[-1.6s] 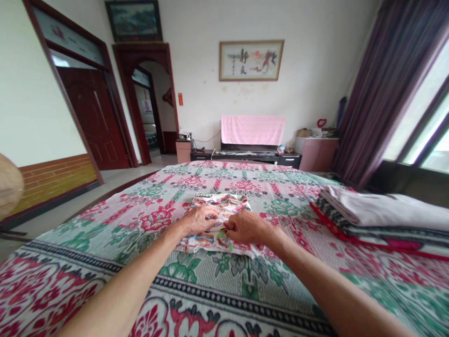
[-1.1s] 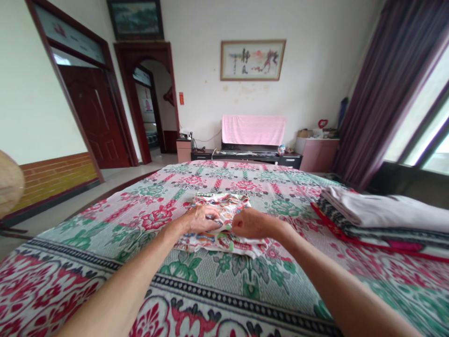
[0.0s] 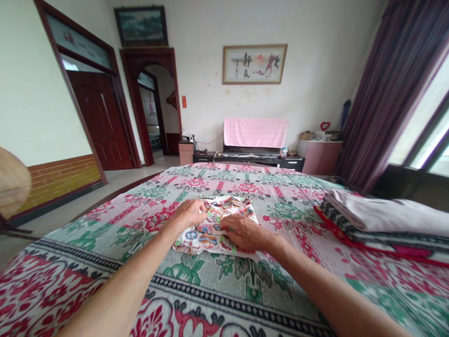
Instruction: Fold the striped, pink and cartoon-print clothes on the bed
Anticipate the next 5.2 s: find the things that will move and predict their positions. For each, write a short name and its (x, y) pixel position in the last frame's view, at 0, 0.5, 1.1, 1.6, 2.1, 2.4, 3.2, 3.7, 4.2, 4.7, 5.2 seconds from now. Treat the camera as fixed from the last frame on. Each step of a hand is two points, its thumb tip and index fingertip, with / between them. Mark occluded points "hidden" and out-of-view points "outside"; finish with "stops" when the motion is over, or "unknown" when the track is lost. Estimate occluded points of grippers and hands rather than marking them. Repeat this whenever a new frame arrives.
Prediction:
left hand: (204, 215)/(203, 215) (199, 205)/(203, 208) (202, 210)/(208, 207) (201, 201)/(207, 200) (200, 200)/(205, 202) (199, 205)/(208, 199) (203, 209)/(209, 200) (204, 198)/(200, 186) (198, 202)/(198, 198) (198, 206)/(198, 196) (201, 204)/(200, 193)
right hand: (228, 233)/(220, 233) (245, 213)/(240, 210) (242, 216)/(239, 204) (245, 207)/(240, 197) (248, 207)/(242, 206) (247, 210)/(243, 210) (247, 213)/(238, 198) (244, 199)/(244, 198) (251, 200)/(249, 202) (246, 205)/(246, 200) (244, 203)/(246, 198)

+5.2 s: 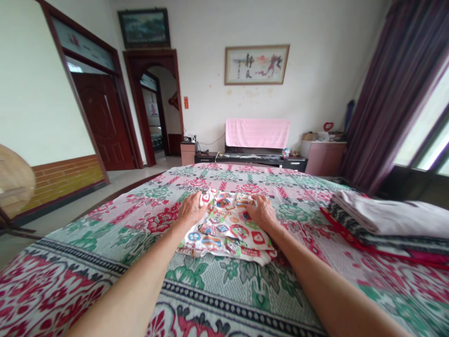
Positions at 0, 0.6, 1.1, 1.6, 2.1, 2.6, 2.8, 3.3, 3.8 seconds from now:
cartoon-print white shirt: (227, 227) (226, 226) (225, 226) (226, 225) (229, 224) (228, 224) (227, 232) (222, 244) (222, 269)
left hand: (204, 204)/(202, 193) (201, 206)/(202, 196) (202, 211)/(202, 197) (176, 250)/(196, 228) (189, 238)/(205, 224) (191, 235)/(196, 240) (187, 248)/(185, 254) (170, 253)/(180, 260) (173, 257)/(180, 261)
right hand: (248, 204)/(250, 199) (250, 206)/(249, 204) (251, 211)/(248, 203) (275, 260)/(256, 243) (273, 250)/(252, 243) (274, 245)/(264, 251) (276, 259)/(270, 270) (266, 287)/(257, 298) (274, 328)/(260, 333)

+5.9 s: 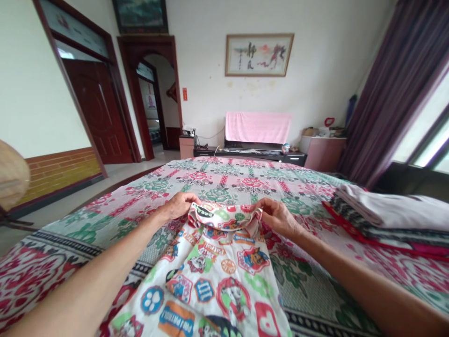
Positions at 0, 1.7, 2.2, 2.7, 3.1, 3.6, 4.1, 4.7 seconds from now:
cartoon-print white shirt: (214, 271) (212, 284) (213, 284) (211, 280) (213, 280) (215, 277) (228, 236) (228, 235)
left hand: (198, 209)/(200, 207) (200, 226)/(203, 228) (201, 227)/(198, 229) unknown
right hand: (255, 213)/(256, 213) (246, 233)/(237, 233) (244, 236)/(241, 241) (245, 226)/(237, 221) (244, 232)/(237, 215) (257, 219)/(255, 219) (261, 192)/(262, 196) (254, 197)/(253, 192)

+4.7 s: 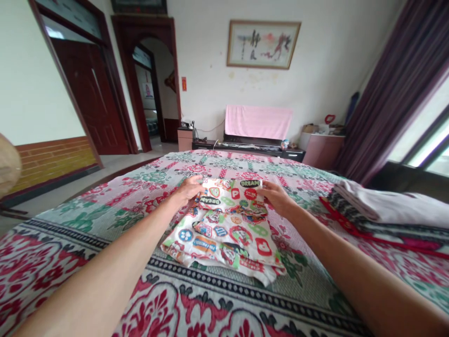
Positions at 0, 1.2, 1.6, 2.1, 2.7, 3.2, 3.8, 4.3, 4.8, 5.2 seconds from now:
left hand: (205, 190)/(202, 177) (205, 204)/(199, 207) (207, 198)/(204, 200) (208, 201)/(210, 198) (217, 210)/(220, 207) (217, 203)/(214, 209) (211, 197)/(213, 201) (201, 188)/(200, 194) (203, 194)/(198, 201) (206, 194)/(202, 190)

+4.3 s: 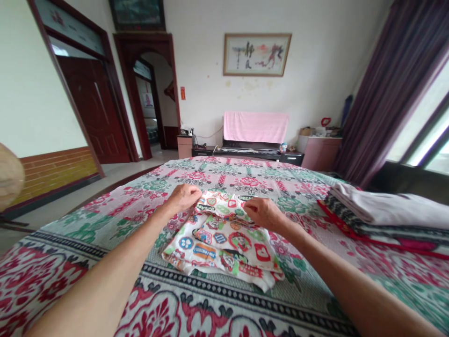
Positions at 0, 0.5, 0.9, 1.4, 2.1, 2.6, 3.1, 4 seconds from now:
cartoon-print white shirt: (225, 237) (226, 237) (224, 237) (225, 237) (223, 238) (223, 244) (221, 250) (223, 250)
left hand: (200, 195)/(200, 201) (202, 201)/(198, 208) (205, 201)/(201, 197) (211, 198)/(210, 193) (194, 203)/(198, 197) (180, 233)/(191, 230) (177, 243)/(188, 241) (209, 236)/(210, 215)
right hand: (248, 208)/(248, 216) (261, 201)/(262, 205) (253, 197)/(256, 199) (254, 199)/(252, 199) (264, 205)/(260, 203) (272, 258)/(259, 253) (274, 270)/(259, 270) (241, 248)/(229, 232)

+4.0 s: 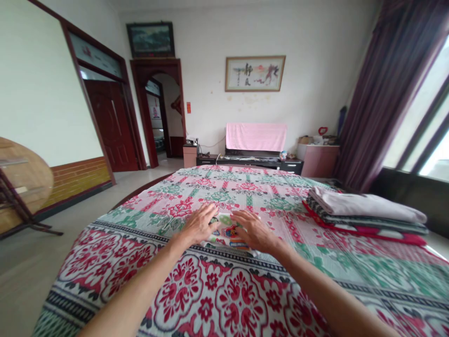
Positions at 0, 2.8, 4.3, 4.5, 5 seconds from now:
cartoon-print white shirt: (227, 232) (227, 229) (229, 230) (229, 228) (228, 222)
left hand: (217, 223)/(217, 210) (210, 199)/(208, 196) (214, 197)/(217, 194) (214, 195)/(217, 193) (203, 195)/(209, 193)

